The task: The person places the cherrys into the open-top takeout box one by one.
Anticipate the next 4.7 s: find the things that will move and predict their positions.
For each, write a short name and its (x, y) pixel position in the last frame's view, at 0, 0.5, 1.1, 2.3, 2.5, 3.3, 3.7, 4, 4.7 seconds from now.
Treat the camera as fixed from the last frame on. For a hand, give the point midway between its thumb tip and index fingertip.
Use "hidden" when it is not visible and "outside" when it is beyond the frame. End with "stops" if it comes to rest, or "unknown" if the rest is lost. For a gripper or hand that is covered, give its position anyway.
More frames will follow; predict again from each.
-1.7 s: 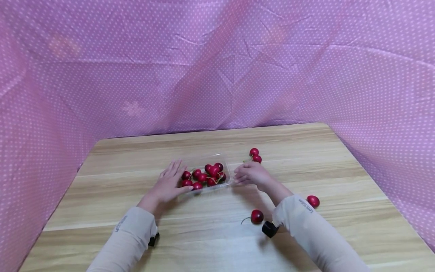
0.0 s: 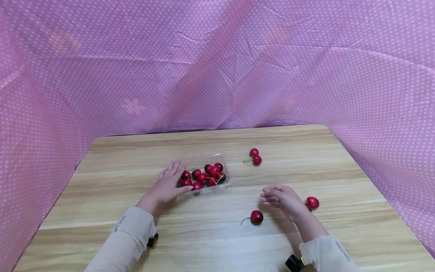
right hand: (259, 191) (267, 196) (279, 201) (292, 184) (294, 186) (300, 179) (292, 181) (290, 185) (292, 196)

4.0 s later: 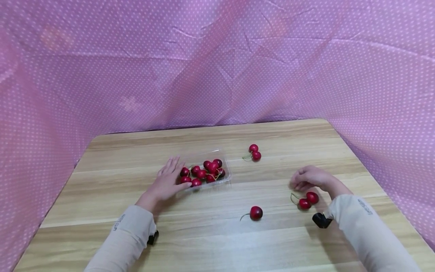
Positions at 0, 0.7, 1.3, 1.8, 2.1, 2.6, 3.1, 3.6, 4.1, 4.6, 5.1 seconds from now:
pair of red cherries: (308, 201) (308, 201) (308, 201) (295, 196) (287, 191) (270, 185) (254, 185) (243, 181) (228, 174) (219, 172) (217, 176)
right hand: (289, 182) (291, 193) (292, 192) (285, 183) (281, 177) (264, 171) (248, 170) (237, 166) (225, 158) (215, 157) (210, 164)

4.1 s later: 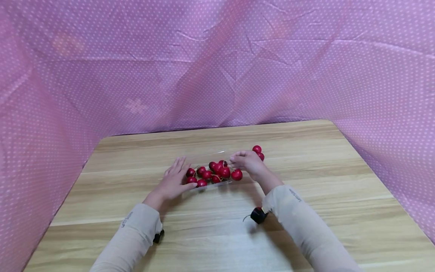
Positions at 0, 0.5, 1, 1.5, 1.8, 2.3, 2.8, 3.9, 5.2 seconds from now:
pair of red cherries: (230, 173) (221, 171) (220, 176) stops
right hand: (228, 158) (218, 157) (213, 164) (213, 165) (215, 162) (220, 155) (231, 165) (239, 198) (241, 210)

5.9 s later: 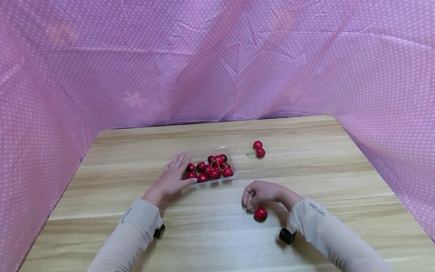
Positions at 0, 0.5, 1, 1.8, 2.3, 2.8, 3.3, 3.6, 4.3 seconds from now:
single red cherry: (260, 215) (250, 204) (239, 193) (218, 178) (210, 171) (207, 173) stops
right hand: (244, 207) (238, 193) (230, 180) (212, 163) (207, 157) (205, 160) (204, 163) (204, 163) (211, 160)

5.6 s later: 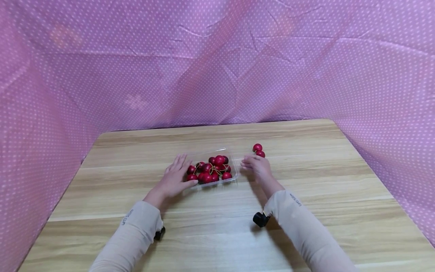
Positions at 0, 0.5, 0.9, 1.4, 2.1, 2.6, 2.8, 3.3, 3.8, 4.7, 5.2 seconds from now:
pair of red cherries: (259, 151) (259, 151) (259, 151) (259, 151) (259, 151) (259, 152) (259, 152) (256, 152) (250, 147) (230, 156) (223, 163)
right hand: (242, 158) (245, 159) (248, 161) (249, 159) (250, 157) (251, 158) (251, 158) (250, 154) (245, 150) (228, 160) (223, 165)

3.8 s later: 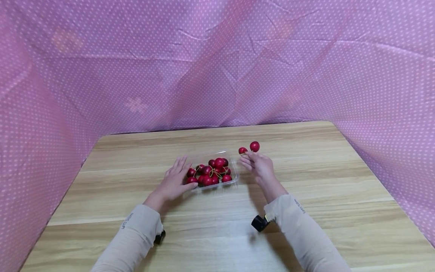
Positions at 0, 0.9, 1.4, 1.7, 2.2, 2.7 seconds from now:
pair of red cherries: (249, 149) (229, 158) (222, 165) (222, 167) stops
right hand: (244, 152) (227, 162) (222, 167) (225, 169) (227, 172) (229, 170)

